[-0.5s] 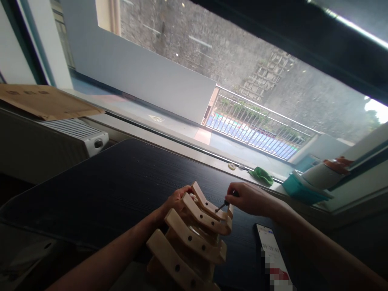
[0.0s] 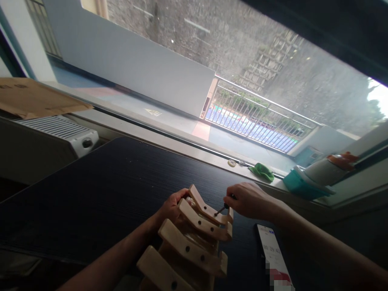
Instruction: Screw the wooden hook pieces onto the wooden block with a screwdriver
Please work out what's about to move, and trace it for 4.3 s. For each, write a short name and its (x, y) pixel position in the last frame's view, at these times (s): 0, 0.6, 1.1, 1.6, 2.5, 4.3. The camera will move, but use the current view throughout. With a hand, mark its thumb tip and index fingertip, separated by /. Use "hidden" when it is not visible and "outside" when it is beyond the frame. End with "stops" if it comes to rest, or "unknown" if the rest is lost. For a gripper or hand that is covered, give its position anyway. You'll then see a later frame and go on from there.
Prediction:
black-handled screwdriver: (226, 205) (230, 207) (230, 199) (226, 202) (231, 200) (229, 214)
right hand: (225, 200)/(230, 207) (230, 209)/(230, 212) (235, 204)/(235, 210) (231, 206)/(232, 214) (234, 199)/(230, 199) unknown

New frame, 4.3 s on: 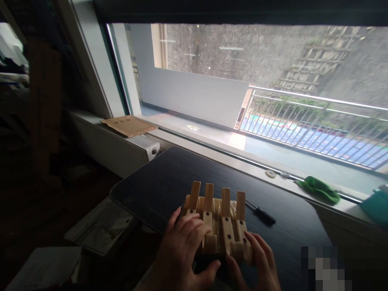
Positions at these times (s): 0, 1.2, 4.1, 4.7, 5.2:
black-handled screwdriver: (261, 213) (261, 213) (234, 229) (232, 227) (233, 232)
left hand: (211, 262)/(210, 235) (208, 252)/(210, 243) (236, 264)/(245, 257) (236, 259)/(243, 254) (236, 255)/(242, 252)

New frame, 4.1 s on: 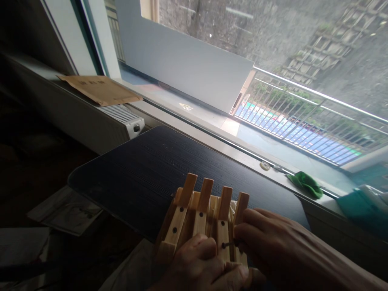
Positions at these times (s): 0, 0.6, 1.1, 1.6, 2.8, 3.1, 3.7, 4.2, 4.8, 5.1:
black-handled screwdriver: (237, 243) (236, 244) (231, 241) (233, 245) (260, 231) (265, 243) (244, 248) (236, 242) (238, 238) (234, 241)
left hand: (235, 288)/(247, 276) (237, 284)/(245, 274) (239, 281)/(245, 273) (237, 284)/(245, 275) (235, 286)/(244, 277) (233, 283)/(244, 283) (235, 288)/(248, 285) outside/(249, 284) outside/(247, 285) outside/(248, 287)
right hand: (243, 249)/(234, 254) (242, 249)/(222, 244) (240, 249)/(238, 253) (240, 254)/(240, 254) (257, 225)/(267, 242) (265, 245)/(259, 246) (252, 252)/(247, 262) (244, 239)/(248, 249) (241, 238)/(245, 243) (236, 229)/(247, 245)

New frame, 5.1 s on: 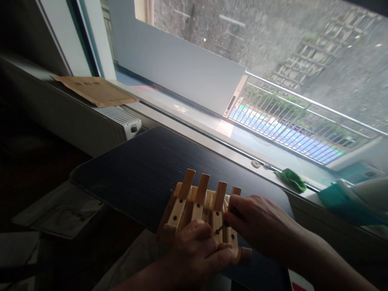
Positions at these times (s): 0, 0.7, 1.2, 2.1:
black-handled screwdriver: (227, 222) (227, 223) (228, 223) (234, 207)
left hand: (225, 260)/(239, 257) (211, 259)/(219, 244) (199, 249)/(201, 233) (200, 250)/(196, 238)
right hand: (229, 213)/(238, 225) (231, 217)/(236, 223) (229, 216)/(234, 227) (237, 204)/(236, 210)

